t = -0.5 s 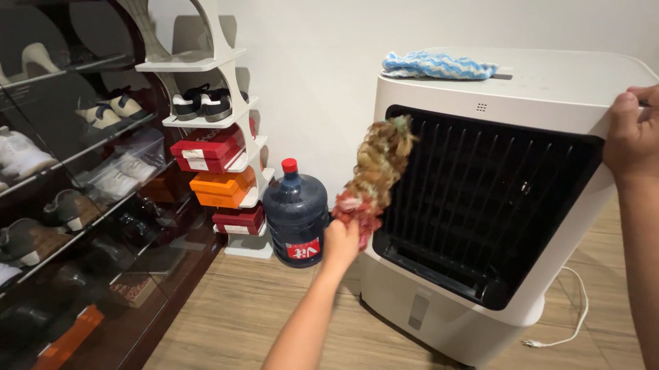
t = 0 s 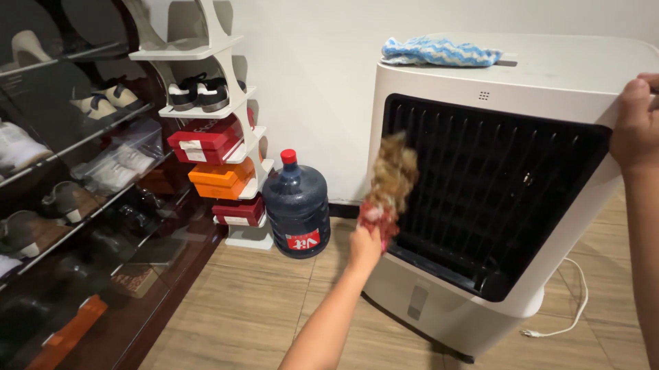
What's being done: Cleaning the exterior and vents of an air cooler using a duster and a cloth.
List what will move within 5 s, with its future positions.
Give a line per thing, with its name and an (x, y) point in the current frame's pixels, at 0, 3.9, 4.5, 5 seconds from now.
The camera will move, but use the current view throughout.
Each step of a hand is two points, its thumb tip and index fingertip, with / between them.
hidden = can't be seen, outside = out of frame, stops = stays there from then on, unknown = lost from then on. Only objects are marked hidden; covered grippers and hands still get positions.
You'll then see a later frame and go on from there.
brown and red feather duster: (388, 192) (341, 264) (443, 261) (405, 234)
left hand: (377, 226)/(373, 232) (325, 268)/(322, 273) (404, 242)/(402, 242) (366, 225)/(362, 223)
right hand: (636, 99)/(633, 92) (634, 96)/(632, 86) (647, 101)/(647, 100) (634, 99)/(637, 102)

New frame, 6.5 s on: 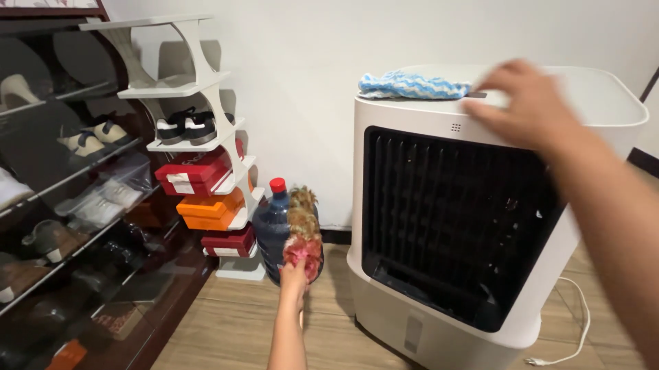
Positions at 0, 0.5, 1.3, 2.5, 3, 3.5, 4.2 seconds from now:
brown and red feather duster: (303, 234) (280, 214) (348, 196) (489, 75) (489, 70) (487, 77) (488, 76)
blue and white zigzag cloth: (414, 86) (389, 103) (321, 245) (325, 299) (332, 307) (328, 294) outside
left hand: (303, 254)/(307, 255) (292, 244)/(305, 243) (330, 246)/(355, 235) (319, 291)/(315, 253) (320, 303)/(310, 310) (314, 283)/(312, 286) (315, 341)/(313, 344)
right hand: (472, 106)/(483, 95) (397, 138)/(400, 133) (347, 253)/(349, 239) (551, 90)/(545, 56) (536, 96)/(549, 75) (529, 96)/(532, 81) (524, 103)/(539, 82)

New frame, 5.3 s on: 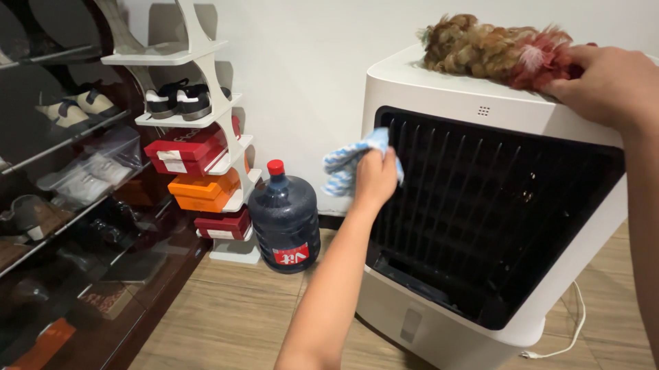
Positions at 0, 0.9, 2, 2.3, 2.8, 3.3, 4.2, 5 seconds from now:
blue and white zigzag cloth: (355, 162) (376, 175) (362, 226) (362, 233) (380, 174) (375, 181) (384, 232) (397, 150)
left hand: (390, 149)/(386, 160) (386, 178)/(386, 177) (386, 227)/(383, 223) (381, 234)/(378, 230) (402, 163)/(396, 165) (404, 175)/(398, 174) (399, 233)/(397, 230) (428, 132)/(423, 131)
right hand: (545, 86)/(569, 82) (550, 87)/(568, 74) (551, 85)/(568, 67) (547, 83)/(568, 75) (546, 85)/(563, 74) (547, 84)/(559, 67) (549, 82)/(571, 70) (557, 85)/(575, 79)

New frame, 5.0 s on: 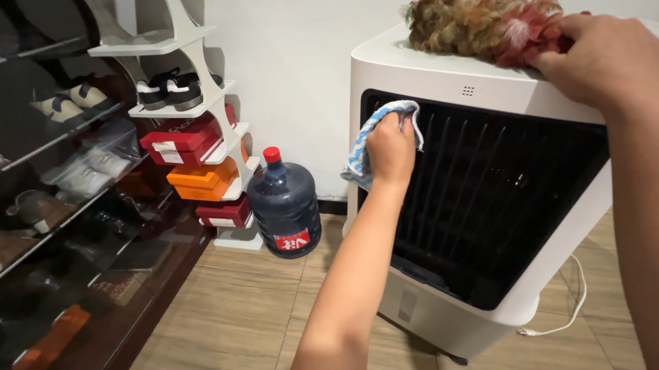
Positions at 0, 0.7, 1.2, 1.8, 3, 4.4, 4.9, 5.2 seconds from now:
brown and red feather duster: (491, 31) (486, 37) (493, 40) (485, 36) (487, 44) (482, 38) (485, 42) (488, 41)
blue and white zigzag cloth: (379, 134) (369, 210) (370, 232) (380, 225) (378, 202) (393, 147) (392, 182) (389, 220)
left hand: (408, 114)/(404, 113) (394, 198)/(391, 197) (393, 223)/(389, 222) (402, 213)/(399, 215) (408, 192)/(404, 190) (432, 123)/(425, 131) (425, 163)/(421, 164) (418, 207)/(413, 211)
right hand: (536, 61)/(555, 52) (535, 58)/(544, 45) (532, 54)/(544, 34) (528, 59)/(542, 43) (525, 56)/(535, 39) (524, 63)/(547, 56) (537, 63)/(544, 45) (539, 61)/(547, 44)

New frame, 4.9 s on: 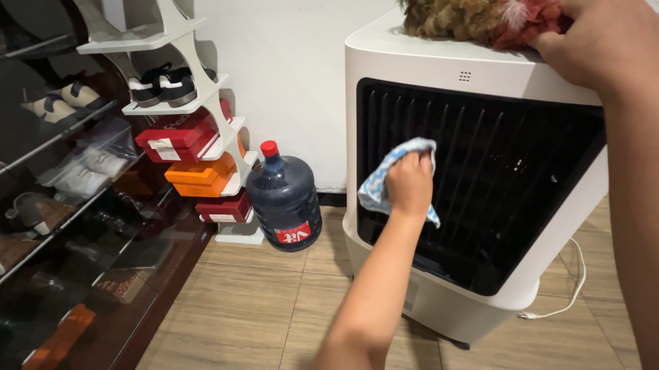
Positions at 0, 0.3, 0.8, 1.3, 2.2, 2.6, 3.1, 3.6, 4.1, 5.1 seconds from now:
blue and white zigzag cloth: (394, 173) (392, 211) (385, 234) (412, 204) (411, 154) (402, 213) (397, 236) (428, 197) (424, 145) (415, 244)
left hand: (428, 151)/(423, 153) (421, 198)/(416, 201) (415, 227)/(412, 226) (427, 199)/(422, 196) (444, 127)/(442, 138) (428, 195)/(428, 196) (424, 229)/(422, 228) (452, 191)/(446, 187) (471, 112)/(463, 120) (440, 235)/(436, 238)
right hand: (545, 40)/(552, 21) (547, 39)/(555, 19) (537, 32)/(552, 17) (539, 41)/(551, 27) (540, 38)/(546, 14) (543, 38)/(547, 20) (546, 34)/(550, 20) (540, 39)/(558, 26) (538, 40)/(551, 21) (549, 33)/(568, 17)

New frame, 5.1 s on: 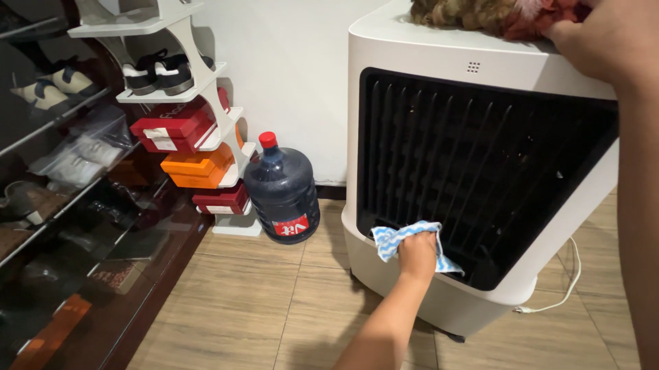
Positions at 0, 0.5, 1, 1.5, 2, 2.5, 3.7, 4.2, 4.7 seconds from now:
brown and red feather duster: (500, 14) (497, 11) (492, 10) (492, 14) (500, 13) (499, 8) (547, 10) (537, 20) (544, 13)
blue and white zigzag cloth: (410, 239) (430, 221) (431, 134) (435, 152) (417, 227) (417, 242) (456, 182) (436, 242) (440, 254)
left hand: (435, 231)/(432, 234) (451, 216)/(443, 217) (497, 114)/(482, 116) (482, 139)/(470, 144) (455, 220)/(446, 217) (439, 249)/(432, 246) (491, 159)/(486, 165) (455, 230)/(451, 238) (457, 249)/(451, 252)
right hand: (550, 27)/(569, 11) (545, 27)/(555, 8) (550, 34)/(562, 14) (545, 25)/(568, 5) (559, 29)/(563, 9) (559, 31)/(570, 10) (634, 36)/(626, 21) (630, 36)/(625, 24) (637, 31)/(632, 10)

